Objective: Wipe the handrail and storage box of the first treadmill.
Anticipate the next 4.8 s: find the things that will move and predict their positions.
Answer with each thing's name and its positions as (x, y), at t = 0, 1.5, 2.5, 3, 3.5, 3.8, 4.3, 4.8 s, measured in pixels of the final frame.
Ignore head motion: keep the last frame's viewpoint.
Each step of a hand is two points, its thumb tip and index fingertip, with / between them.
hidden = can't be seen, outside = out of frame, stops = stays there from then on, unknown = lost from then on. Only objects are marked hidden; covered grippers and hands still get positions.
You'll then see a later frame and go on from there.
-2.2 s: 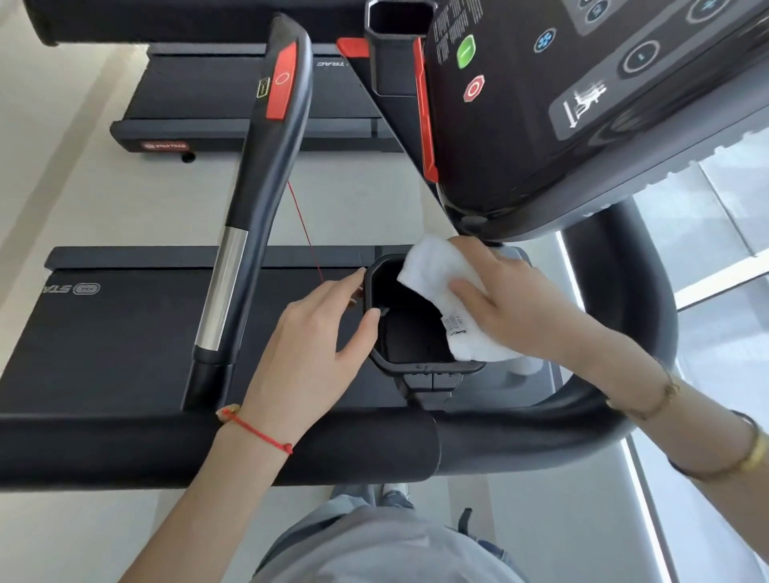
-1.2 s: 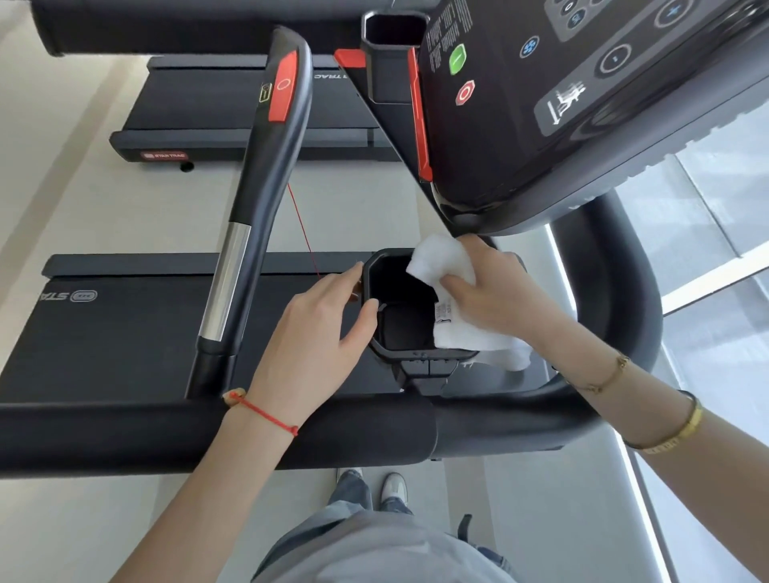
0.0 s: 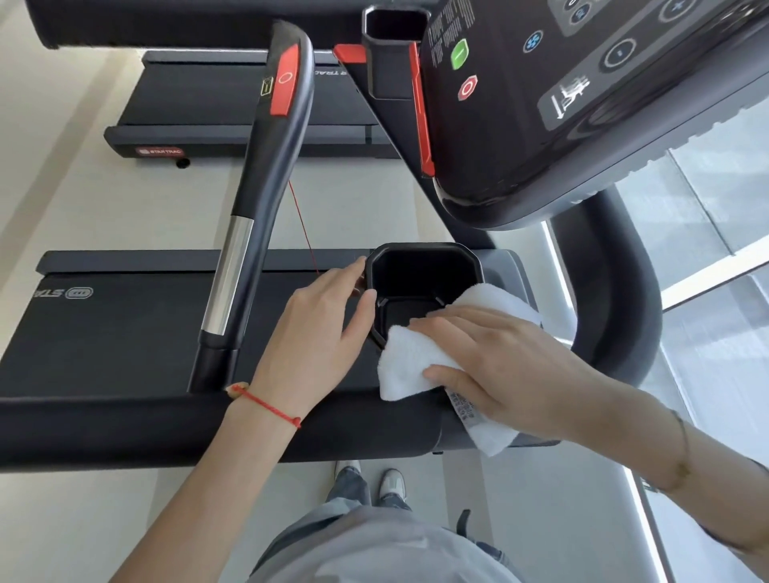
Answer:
white cleaning cloth: (454, 358) (446, 304) (415, 278) (451, 296) (467, 308) (463, 293) (456, 356) (434, 351)
left hand: (368, 292)/(365, 255) (370, 290)/(369, 252) (368, 292)/(370, 272) (370, 289)/(365, 250) (369, 289)/(368, 252) (370, 291)/(369, 255) (372, 262)/(386, 233) (368, 267)/(387, 235)
right hand: (429, 367)/(420, 331) (444, 303)/(435, 245) (386, 266)/(375, 228) (442, 292)/(452, 229) (451, 302)/(478, 291) (447, 276)/(475, 256) (440, 384)/(414, 321) (407, 371)/(421, 350)

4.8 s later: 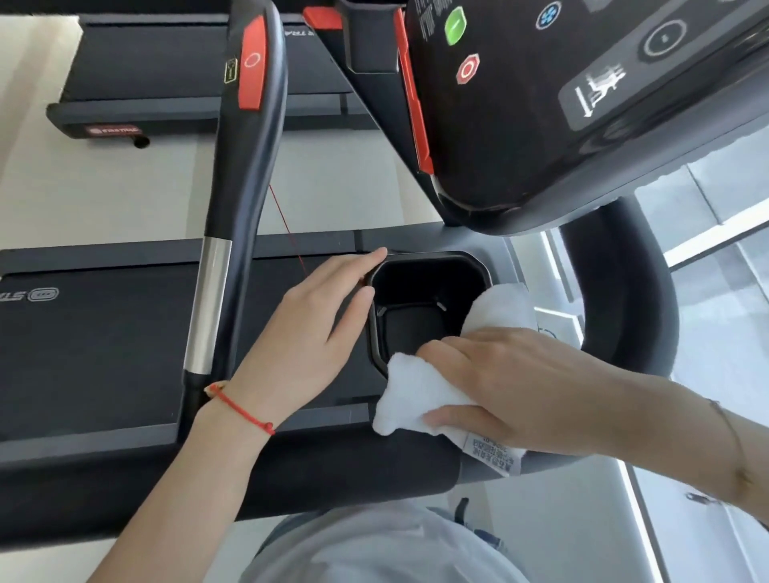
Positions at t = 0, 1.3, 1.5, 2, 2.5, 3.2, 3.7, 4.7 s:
white cleaning cloth: (447, 382) (486, 337) (479, 337) (475, 322) (471, 318) (416, 302) (459, 305) (473, 324)
left hand: (368, 289)/(385, 248) (385, 314)/(378, 247) (382, 323)/(372, 254) (384, 322)/(360, 255) (379, 321)/(358, 261) stops
right hand: (422, 414)/(431, 376) (472, 371)/(470, 320) (470, 362)/(467, 328) (449, 318)/(472, 244) (453, 294)/(455, 241) (373, 283)/(365, 249) (423, 273)/(435, 251) (479, 307)/(474, 255)

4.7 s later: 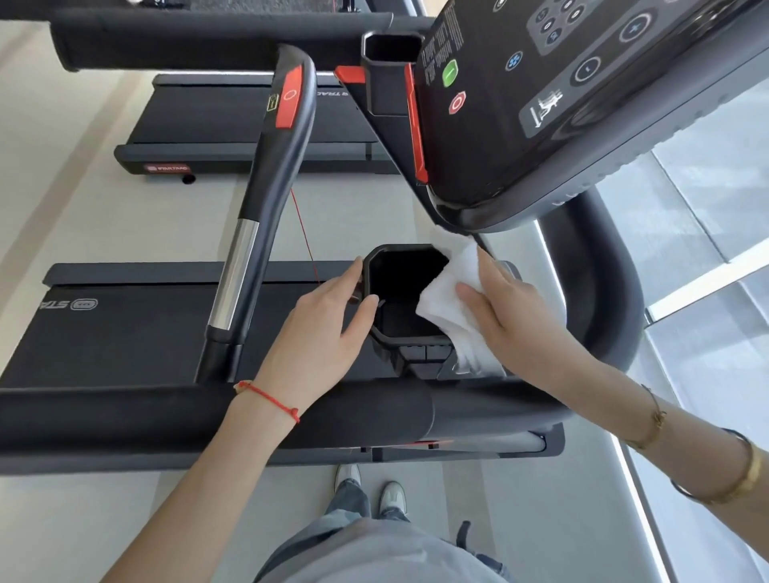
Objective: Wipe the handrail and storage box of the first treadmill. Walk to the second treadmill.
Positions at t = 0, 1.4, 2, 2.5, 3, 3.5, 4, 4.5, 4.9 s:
white cleaning cloth: (457, 303) (445, 334) (444, 401) (292, 413) (236, 435) (103, 418) outside outside outside
left hand: (372, 295)/(362, 249) (342, 338)/(358, 297) (305, 400)/(318, 354) (134, 422)/(158, 386) (12, 427)/(44, 387) outside outside outside outside
right hand: (461, 285)/(459, 245) (436, 359)/(421, 334) (410, 453)/(380, 395) (202, 446)/(209, 377) (178, 441)/(207, 372) (26, 440)/(85, 377) outside outside outside

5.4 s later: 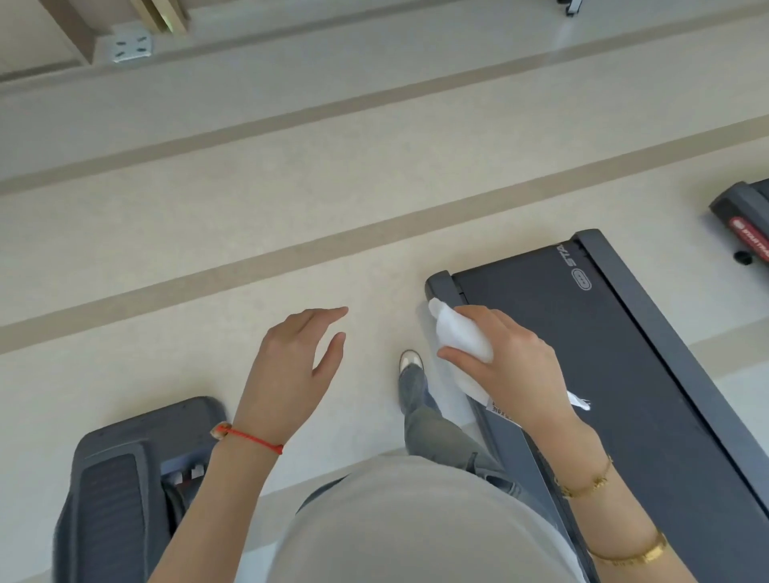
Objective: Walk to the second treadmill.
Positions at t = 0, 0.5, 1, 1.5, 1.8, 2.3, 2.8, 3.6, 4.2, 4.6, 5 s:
white cleaning cloth: (466, 344) (466, 136) (471, 64) outside outside outside outside outside outside outside outside
left hand: (335, 339)/(343, 314) (361, 128)/(365, 114) (396, 33)/(402, 27) outside outside outside outside outside outside outside outside
right hand: (440, 349)/(456, 314) (446, 138)/(461, 121) (455, 64)/(471, 55) outside outside outside outside outside outside outside outside

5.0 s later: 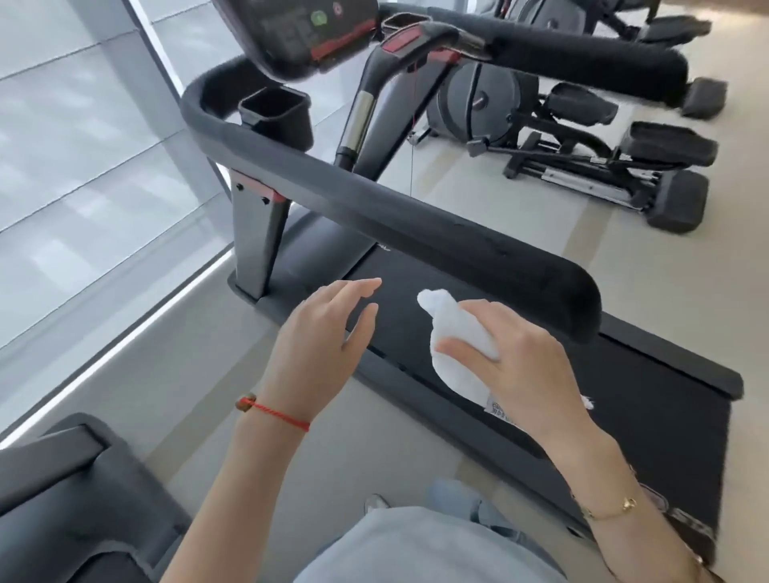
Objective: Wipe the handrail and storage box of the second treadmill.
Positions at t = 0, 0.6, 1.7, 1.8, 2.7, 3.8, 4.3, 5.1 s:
white cleaning cloth: (464, 344) (615, 284) (477, 233) (463, 227) (404, 209) (371, 191) (282, 148) (288, 146)
left hand: (367, 308)/(374, 285) (465, 235)/(477, 215) (392, 191)/(404, 180) (380, 187)/(393, 176) (343, 180)/(357, 174) (281, 149)/(293, 136) (232, 128)/(246, 126) (232, 124)/(246, 127)
right hand: (443, 337)/(454, 315) (604, 267)/(625, 259) (440, 200)/(458, 227) (426, 195)/(445, 222) (374, 181)/(397, 197) (343, 166)/(367, 174) (253, 129)/(280, 140) (274, 130)/(287, 147)

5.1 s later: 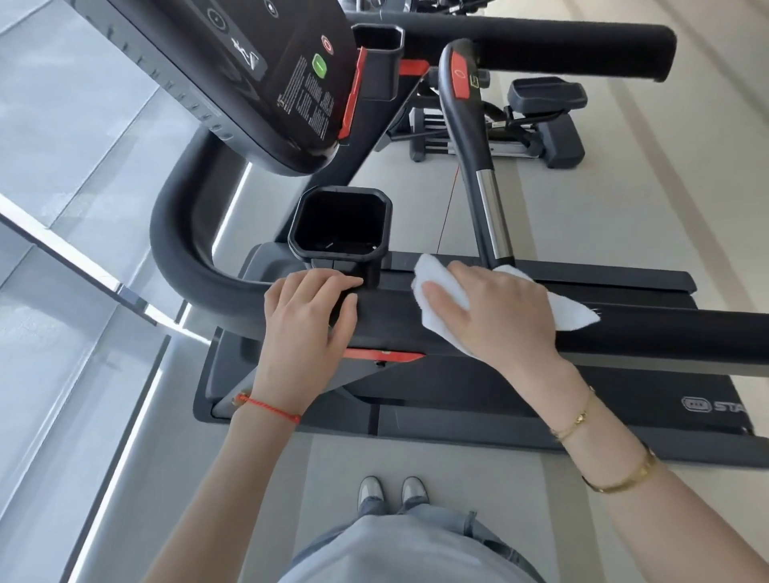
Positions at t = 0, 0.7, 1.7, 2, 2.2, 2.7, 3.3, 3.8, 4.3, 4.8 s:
white cleaning cloth: (481, 303) (438, 301) (484, 317) (498, 316) (543, 316) (625, 320) (651, 318) (658, 324) (646, 324) (650, 327)
left hand: (345, 295)/(354, 285) (342, 295)/(352, 284) (345, 296)/(356, 285) (388, 299)/(395, 291) (432, 299)/(438, 293) (514, 298)/(513, 301) (525, 293)/(520, 305) (526, 292)/(516, 304) (526, 294)/(515, 307) (525, 292)/(511, 313)
right hand: (435, 283)/(469, 302) (386, 275)/(413, 290) (443, 305)/(459, 290) (450, 292)/(467, 294) (497, 290)/(514, 295) (582, 299)/(589, 305) (618, 291)/(642, 310) (616, 303)/(632, 316) (611, 303)/(617, 302) (611, 301)/(616, 303)

